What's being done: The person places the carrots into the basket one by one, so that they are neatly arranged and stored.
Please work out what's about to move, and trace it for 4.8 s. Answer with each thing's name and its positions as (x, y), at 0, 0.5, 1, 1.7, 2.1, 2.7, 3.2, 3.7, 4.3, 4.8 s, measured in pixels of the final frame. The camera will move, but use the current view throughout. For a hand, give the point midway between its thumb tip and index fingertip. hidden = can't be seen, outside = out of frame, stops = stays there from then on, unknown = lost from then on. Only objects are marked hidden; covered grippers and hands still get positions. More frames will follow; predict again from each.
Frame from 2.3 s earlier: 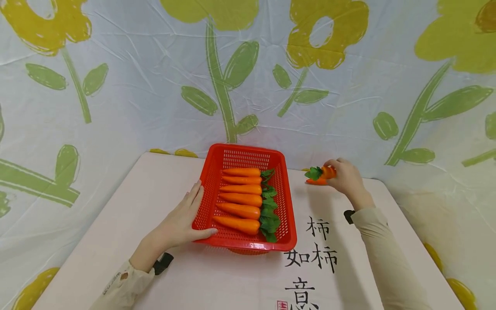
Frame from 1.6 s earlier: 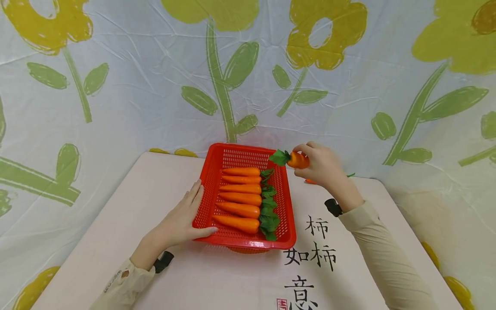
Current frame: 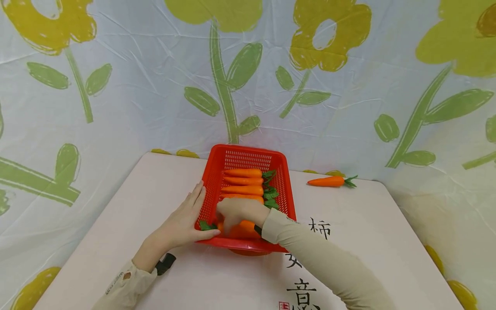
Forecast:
right hand: (223, 232) (222, 233) (223, 233) (227, 209) (248, 184) (318, 147) (340, 159) (346, 176) (342, 184) unknown

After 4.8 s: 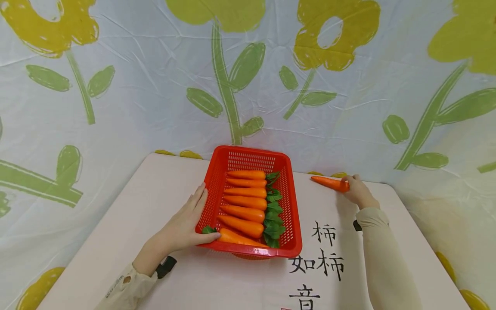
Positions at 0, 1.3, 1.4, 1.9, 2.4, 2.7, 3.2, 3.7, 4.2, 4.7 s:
orange toy carrot with green leaves: hidden (336, 184) (337, 183) (341, 171) (336, 161) (325, 161) (298, 175) (277, 199) (260, 223) (256, 238)

